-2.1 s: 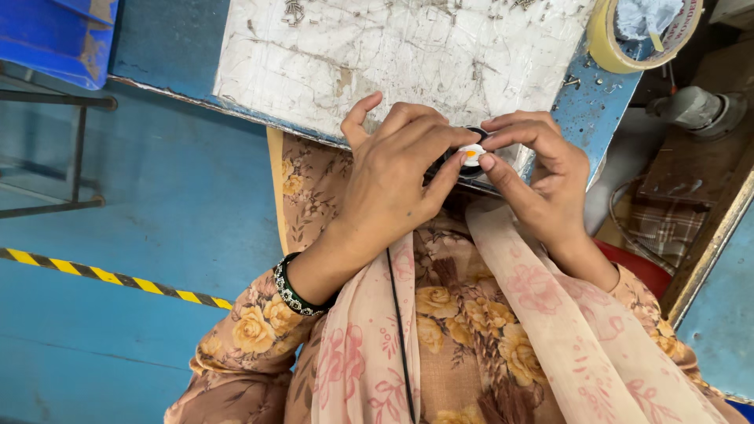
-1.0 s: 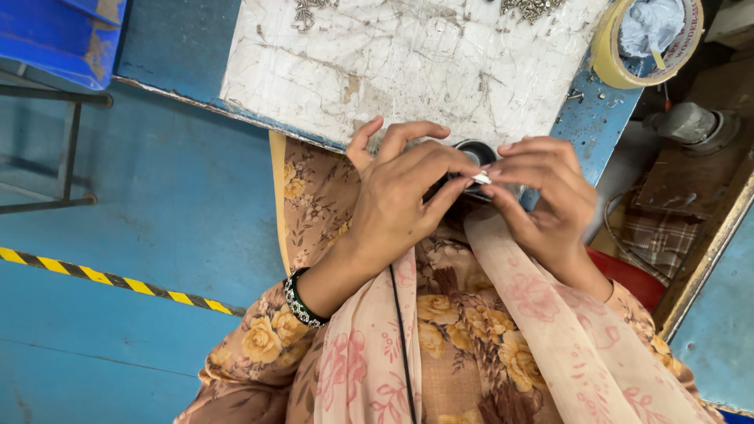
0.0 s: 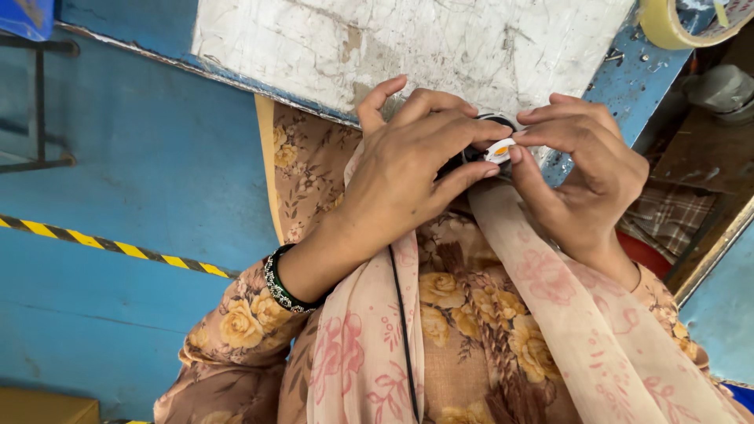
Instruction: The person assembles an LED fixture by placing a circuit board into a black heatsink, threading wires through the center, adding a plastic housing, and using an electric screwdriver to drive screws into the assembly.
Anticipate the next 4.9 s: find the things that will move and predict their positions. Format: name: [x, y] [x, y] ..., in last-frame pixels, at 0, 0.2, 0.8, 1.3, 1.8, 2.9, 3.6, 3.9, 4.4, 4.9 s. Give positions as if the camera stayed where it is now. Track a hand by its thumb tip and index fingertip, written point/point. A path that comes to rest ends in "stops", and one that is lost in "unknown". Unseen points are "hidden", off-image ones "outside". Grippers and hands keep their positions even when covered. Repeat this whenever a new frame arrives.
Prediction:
white round LED module with yellow center: [500, 151] [497, 150] [500, 151] [499, 150] [500, 147] [482, 182] stops
black finned heatsink: [492, 141] [490, 141] [492, 142] [489, 147] [489, 146] [479, 147] stops
left hand: [495, 168]/[500, 134] [490, 166]/[503, 136] [487, 162]/[497, 139] [489, 156]/[501, 110] [491, 151]/[498, 116] [458, 175]/[468, 184] [470, 188]/[473, 186] [467, 190]/[474, 188] [472, 192]/[476, 181] [467, 180]/[473, 180]
right hand: [513, 140]/[521, 134] [510, 141]/[520, 136] [507, 147]/[521, 138] [508, 142]/[522, 139] [513, 154]/[568, 118] [486, 191]/[494, 174] [488, 184]/[495, 175] [488, 179]/[502, 175] [489, 183]/[499, 174] [491, 189]/[499, 189]

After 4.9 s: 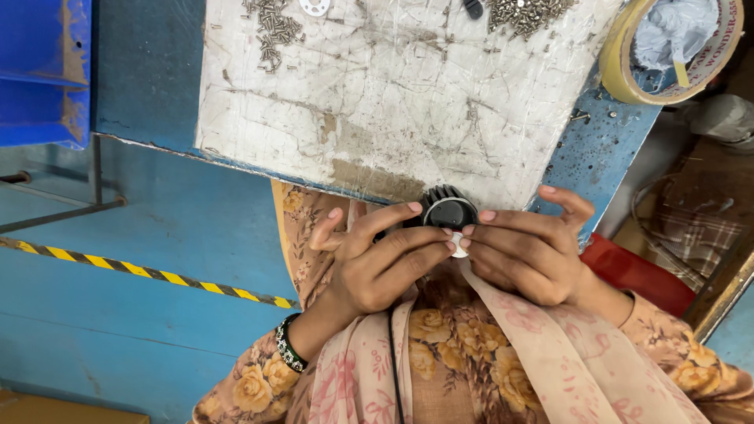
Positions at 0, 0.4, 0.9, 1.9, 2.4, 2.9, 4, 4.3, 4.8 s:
white round LED module with yellow center: [458, 244] [460, 243] [457, 244] [455, 249] [458, 251] [465, 249] [462, 217] stops
left hand: [438, 249]/[445, 246] [440, 252]/[449, 249] [442, 257]/[442, 265] [446, 259]/[438, 264] [462, 267]/[445, 240] [465, 265]/[452, 245] [452, 240]/[454, 214] [449, 230]/[453, 206] [448, 225]/[449, 207]
right hand: [469, 247]/[475, 250] [464, 250]/[478, 245] [463, 253]/[476, 249] [472, 245]/[466, 243] [465, 245]/[475, 246] [464, 237]/[483, 245] [467, 205]/[481, 200] [471, 204]/[482, 197] [476, 202]/[480, 196]

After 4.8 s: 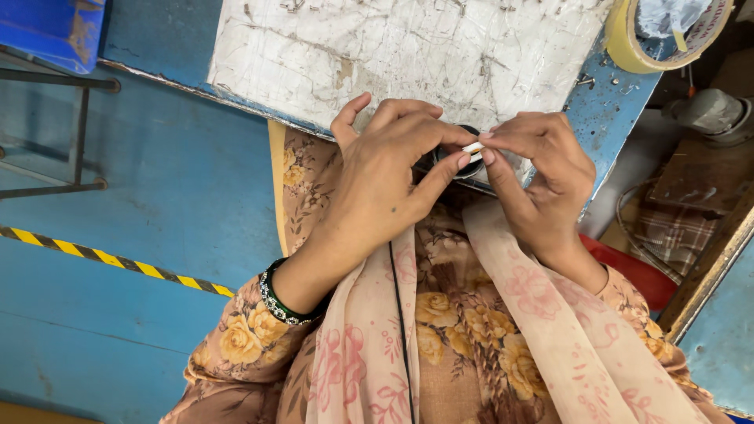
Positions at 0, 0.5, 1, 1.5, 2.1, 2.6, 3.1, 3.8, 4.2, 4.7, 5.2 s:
white round LED module with yellow center: [474, 152] [475, 155] [474, 159] [476, 153] [464, 170] [454, 196] [455, 199] [457, 203] [456, 199] stops
black finned heatsink: [459, 152] [462, 154] [462, 152] [462, 151] [457, 159] stops
left hand: [462, 160]/[464, 144] [454, 158]/[464, 145] [453, 157]/[471, 144] [456, 157]/[469, 142] [461, 170]/[458, 155] [431, 183]/[437, 194] [444, 195]/[438, 200] [441, 213]/[445, 220] [441, 209]/[447, 214] [443, 207]/[445, 211] [451, 208]/[450, 200]
right hand: [485, 150]/[491, 138] [488, 150]/[493, 139] [488, 155]/[497, 145] [488, 147]/[497, 143] [463, 173]/[481, 153] [465, 195]/[471, 190] [471, 189]/[472, 189] [467, 189]/[472, 187] [451, 216]/[471, 189] [454, 209]/[473, 194] [452, 208]/[472, 193]

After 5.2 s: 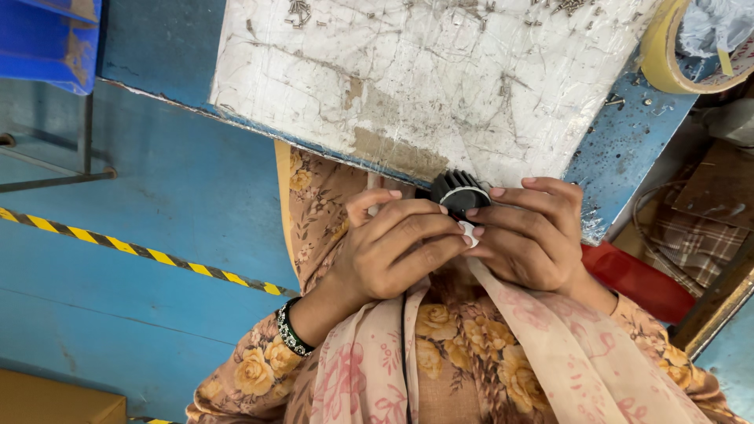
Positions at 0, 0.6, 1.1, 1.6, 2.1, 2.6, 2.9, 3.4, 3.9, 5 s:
white round LED module with yellow center: [469, 234] [462, 240] [465, 232] [466, 231] [470, 225] [470, 225] [468, 228] [472, 221] [470, 231] [482, 205]
left hand: [458, 248]/[457, 241] [459, 258]/[468, 219] [459, 254]/[466, 208] [467, 243]/[464, 212] [475, 234]/[470, 202] [473, 233]/[469, 208] [470, 235]/[470, 213] [471, 238]/[459, 222] [467, 238]/[460, 221] [473, 225]/[463, 212]
right hand: [460, 240]/[481, 229] [473, 237]/[478, 237] [470, 230]/[481, 230] [477, 225]/[480, 229] [472, 230]/[482, 218] [476, 224]/[481, 221] [469, 228]/[486, 220] [473, 225]/[481, 219] [471, 229]/[481, 220] [484, 205]/[484, 201]

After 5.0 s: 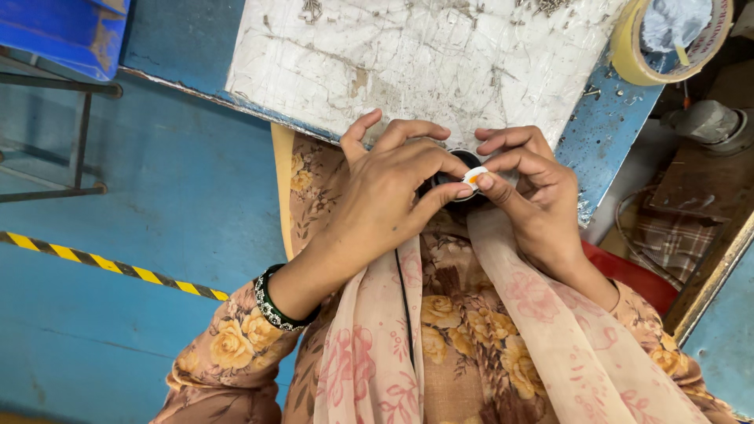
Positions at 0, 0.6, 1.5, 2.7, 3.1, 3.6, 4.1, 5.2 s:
white round LED module with yellow center: [476, 178] [476, 182] [495, 145] [507, 153] [505, 152] [502, 150] [497, 150] [490, 160]
black finned heatsink: [459, 174] [461, 173] [508, 113] stops
thin yellow paste applicator stick: [681, 51] [681, 51] [681, 51] [734, 2] [723, 4] [721, 15] [736, 5] [516, 169]
left hand: [469, 192]/[459, 182] [465, 184]/[459, 174] [479, 141]/[482, 129] [492, 148]/[492, 138] [490, 147]/[490, 135] [483, 146]/[485, 133] [477, 146]/[485, 131] [474, 159]/[476, 146]
right hand: [477, 181]/[477, 177] [440, 223]/[487, 145] [582, 135]/[640, 79] [752, 5]/outside [745, 14]/[748, 5] [752, 5]/outside outside [541, 175]/[555, 178]

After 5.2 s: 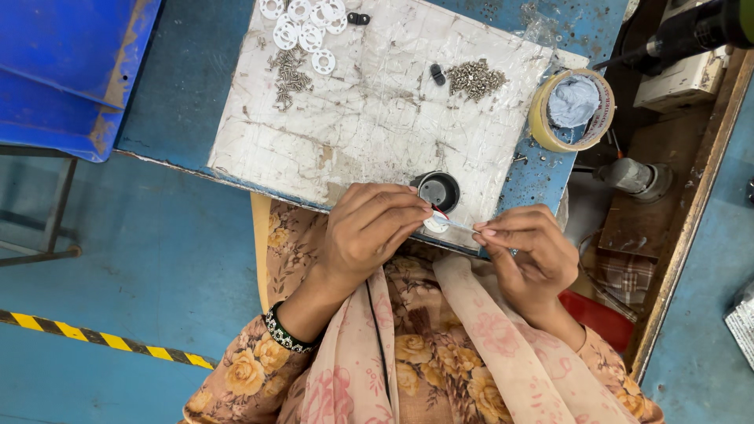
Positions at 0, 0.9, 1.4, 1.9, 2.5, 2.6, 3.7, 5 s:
white round LED module with yellow center: [436, 221] [436, 220] [438, 219] [465, 195] [433, 217] [437, 217] [438, 204] [448, 191]
thin yellow paste applicator stick: [459, 227] [458, 226] [461, 217] [505, 182] [512, 206] [561, 172] [585, 120] [585, 120]
left hand: [424, 220]/[424, 210] [424, 217]/[421, 210] [424, 219]/[422, 210] [450, 200]/[454, 185] [420, 214]/[420, 204] [424, 211]/[425, 202] [423, 202]/[423, 191] [436, 192]/[432, 180]
right hand: [481, 231]/[490, 234] [483, 231]/[491, 243] [491, 228]/[500, 237] [542, 201]/[533, 204] [543, 217]/[552, 214] [596, 185]/[602, 180] [442, 213]/[461, 201] [454, 199]/[458, 193]

